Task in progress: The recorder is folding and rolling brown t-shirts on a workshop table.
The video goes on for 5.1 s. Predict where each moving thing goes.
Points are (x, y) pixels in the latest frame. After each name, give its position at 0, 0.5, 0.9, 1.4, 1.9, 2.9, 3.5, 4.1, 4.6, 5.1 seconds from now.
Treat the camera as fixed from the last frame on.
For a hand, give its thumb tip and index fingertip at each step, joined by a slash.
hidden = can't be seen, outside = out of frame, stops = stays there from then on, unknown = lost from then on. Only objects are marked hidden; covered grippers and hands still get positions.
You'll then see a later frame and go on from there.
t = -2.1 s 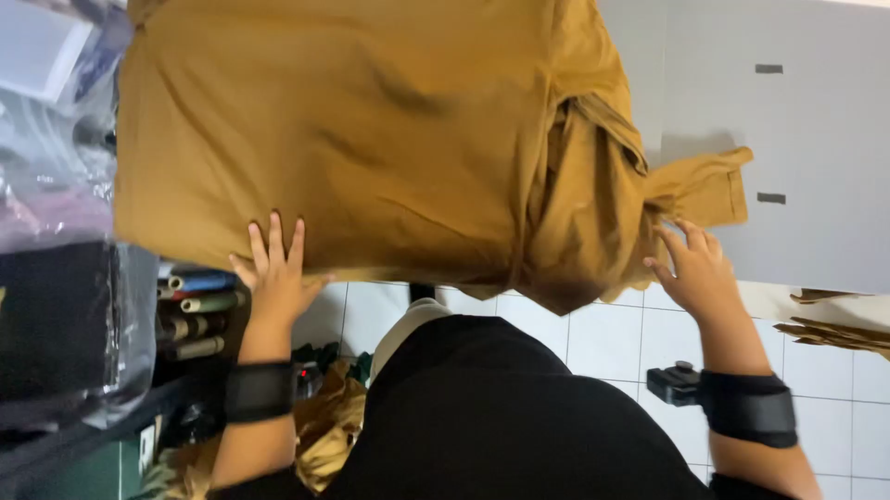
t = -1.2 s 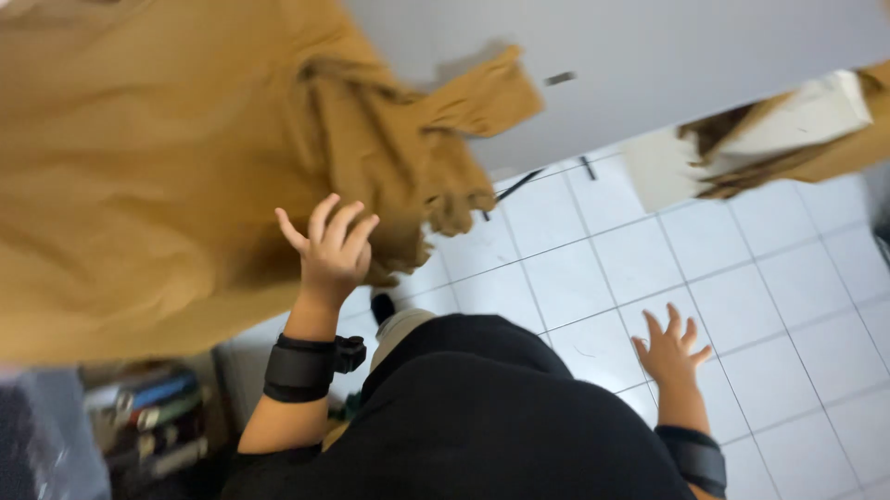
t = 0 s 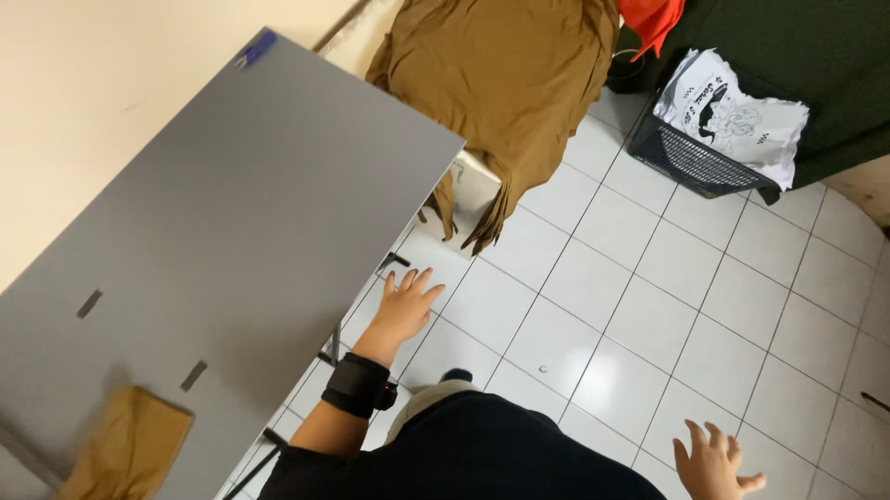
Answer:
brown long-sleeved t-shirt: (498, 69) (498, 69) (498, 69) (498, 69) (498, 69) outside (593, 8) (593, 18) (591, 26) (582, 93)
left hand: (427, 311)/(442, 285) (481, 178)/(475, 143) (499, 149)/(478, 110) (556, 159)/(520, 121) (577, 138)/(536, 106) (594, 120)/(553, 98) (526, 70)/(517, 49) (541, 92)/(541, 75) (541, 114)/(534, 100) (579, 201)/(588, 199)
right hand: (675, 442)/(689, 424) (710, 326)/(724, 312) (651, 151)/(652, 136) (580, 64)/(565, 41) (579, 35)/(551, 9) outside outside outside outside (627, 25)/(612, 31)

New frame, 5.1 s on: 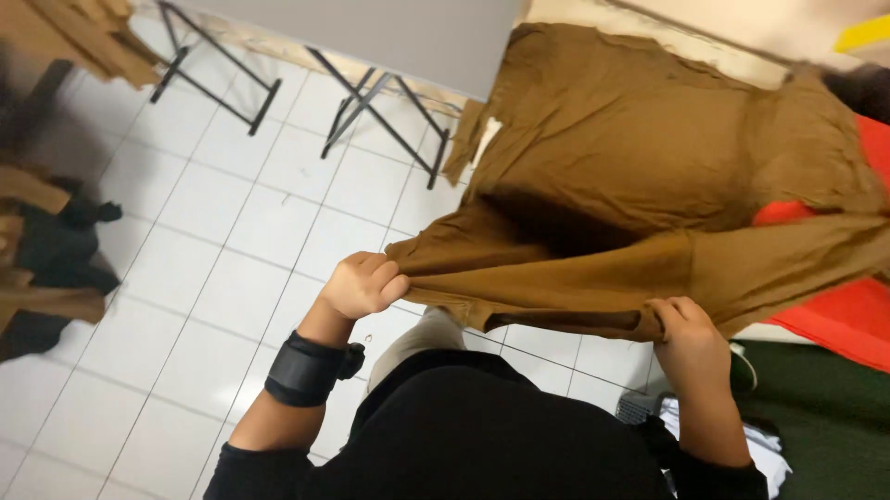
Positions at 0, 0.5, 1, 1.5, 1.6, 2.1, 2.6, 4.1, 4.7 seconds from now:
brown long-sleeved t-shirt: (556, 278) (377, 284) (315, 243) (329, 167) (329, 157) outside (377, 25) (389, 72) (389, 72)
left hand: (395, 278)/(393, 282) (106, 316)/(105, 305) outside outside outside outside outside outside outside
right hand: (661, 320)/(647, 301) (518, 231)/(506, 213) (414, 156)/(396, 138) (551, 125)/(548, 99) (568, 115)/(567, 90) outside outside outside outside

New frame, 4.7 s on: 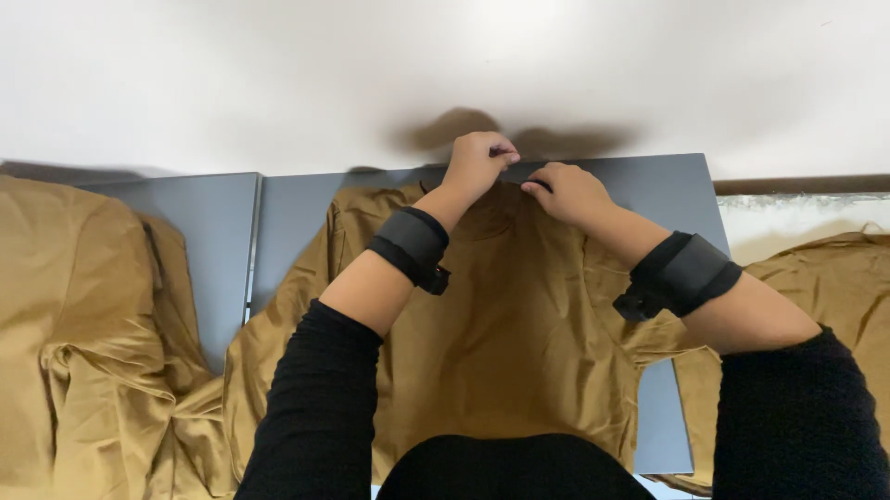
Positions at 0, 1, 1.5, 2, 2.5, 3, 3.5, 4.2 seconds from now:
brown long-sleeved t-shirt: (487, 340) (487, 340) (487, 340) (487, 340) (487, 340) (454, 346) (440, 277) (463, 332)
blue thread snips: (535, 182) (609, 255) (597, 386) (610, 352) (579, 264) (579, 238) (595, 139) (560, 401)
left hand: (516, 156)/(513, 152) (401, 312)/(406, 303) outside outside (258, 332)/(244, 325) (284, 273)/(285, 261) (269, 210)/(216, 183) (280, 474)/(285, 406)
right hand: (525, 188)/(531, 182) (598, 273)/(602, 261) (586, 422)/(588, 405) (580, 394)/(596, 351) (545, 292)/(571, 239) (548, 253)/(555, 241) (561, 158)/(563, 140) (521, 419)/(519, 382)

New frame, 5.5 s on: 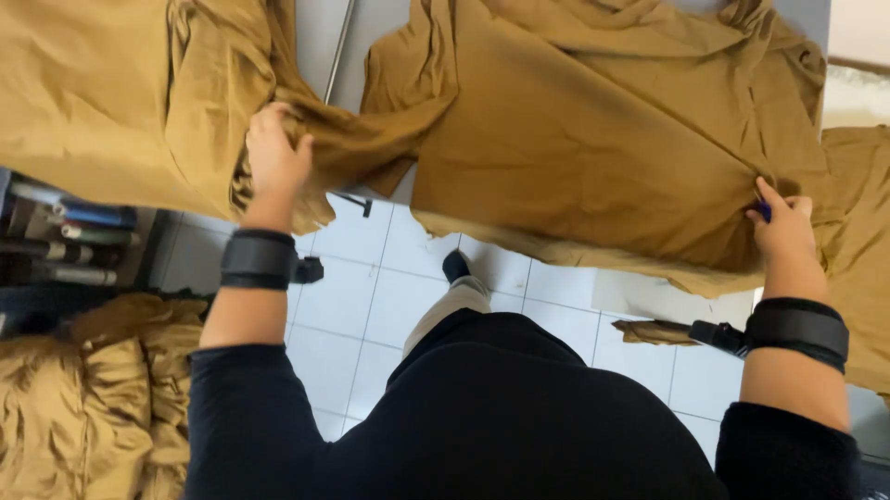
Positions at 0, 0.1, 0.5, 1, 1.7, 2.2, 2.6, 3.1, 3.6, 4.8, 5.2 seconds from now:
brown long-sleeved t-shirt: (591, 146) (590, 145) (589, 145) (598, 145) (598, 145) (598, 145) (598, 145) (598, 145) (598, 145) (584, 113) (570, 109)
blue thread snips: (762, 208) (761, 209) (761, 218) (758, 209) (754, 209) (756, 207) (759, 205) (753, 202) (756, 191) outside (727, 3)
left hand: (318, 138)/(300, 116) (355, 163)/(348, 136) (414, 191)/(413, 178) (392, 208)/(390, 205) (406, 198)/(404, 182) (398, 200)/(400, 201) (387, 239)/(385, 236) (398, 212)/(401, 217) (359, 279)/(357, 277) outside outside
right hand: (749, 211)/(761, 180) (748, 213)/(759, 182) (749, 223)/(759, 193) (745, 214)/(756, 185) (741, 216)/(755, 188) (744, 214)/(759, 185) (748, 208)/(760, 181) (742, 209)/(755, 180) (749, 199)/(759, 167) (751, 15)/(755, 12) (717, 19)/outside

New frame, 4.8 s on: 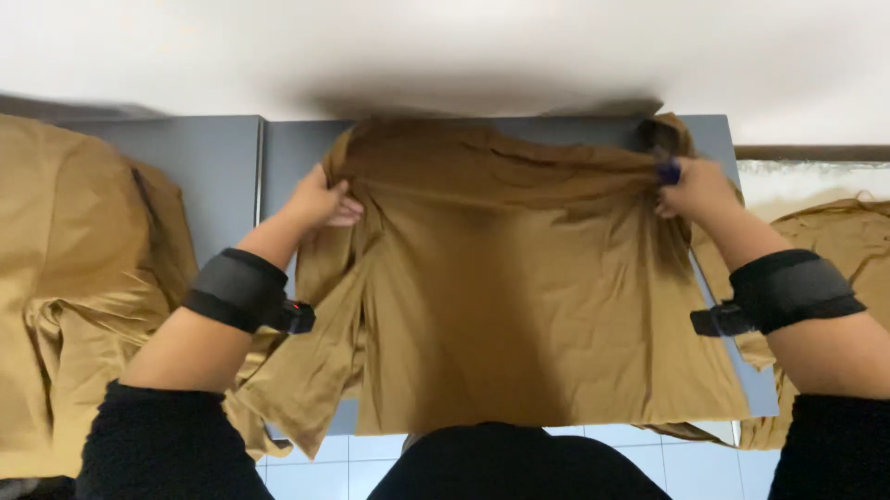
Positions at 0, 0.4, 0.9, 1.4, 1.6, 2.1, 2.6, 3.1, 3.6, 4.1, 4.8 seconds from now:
brown long-sleeved t-shirt: (521, 285) (505, 289) (491, 298) (505, 287) (505, 288) (533, 330) (516, 340) (502, 361) (492, 357) (506, 371) (529, 393)
blue thread snips: (667, 172) (634, 191) (756, 394) (727, 455) (723, 443) outside outside (708, 497) outside (702, 475) (673, 465)
left hand: (347, 185)/(343, 164) (341, 190)/(286, 147) (321, 398)/(309, 396) (352, 411)/(312, 375) (357, 426)/(332, 390) (326, 441)/(329, 429) (421, 466)/(416, 442) (639, 477)/(627, 461) (659, 460)/(654, 452) (652, 469)/(642, 459) (656, 475)/(642, 466)
right hand: (661, 190)/(663, 184) (629, 204)/(636, 145) (734, 385)/(746, 377) (701, 454)/(701, 435) (695, 434)/(699, 429) (723, 490)/(734, 487) outside/(724, 492) (688, 499)/(680, 481) outside (705, 487)/(696, 471) (677, 474)/(670, 462)

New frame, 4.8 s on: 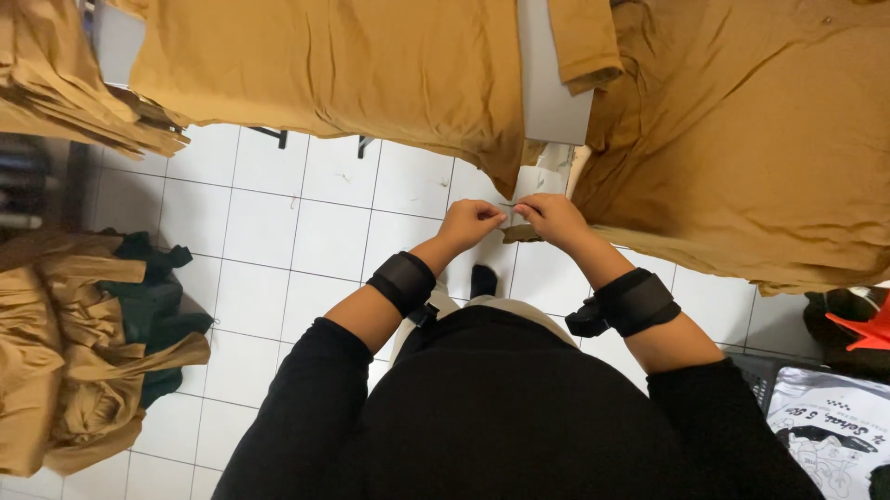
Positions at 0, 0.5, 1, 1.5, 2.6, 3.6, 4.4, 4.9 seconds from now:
blue thread snips: (516, 206) (544, 230) (582, 252) (538, 220) (519, 192) (595, 256) (534, 208) (533, 168)
left hand: (504, 219)/(498, 217) (457, 213)/(456, 204) (494, 174)/(496, 171) (478, 190)/(482, 193) (475, 210)/(477, 209) (498, 166)/(500, 158) (474, 202)/(472, 209) (490, 210)/(490, 186)
right hand: (516, 210)/(517, 207) (527, 239)/(538, 229) (567, 261)/(576, 251) (529, 227)/(530, 216) (513, 196)/(519, 196) (585, 258)/(590, 256) (523, 212)/(527, 208) (516, 170)/(524, 174)

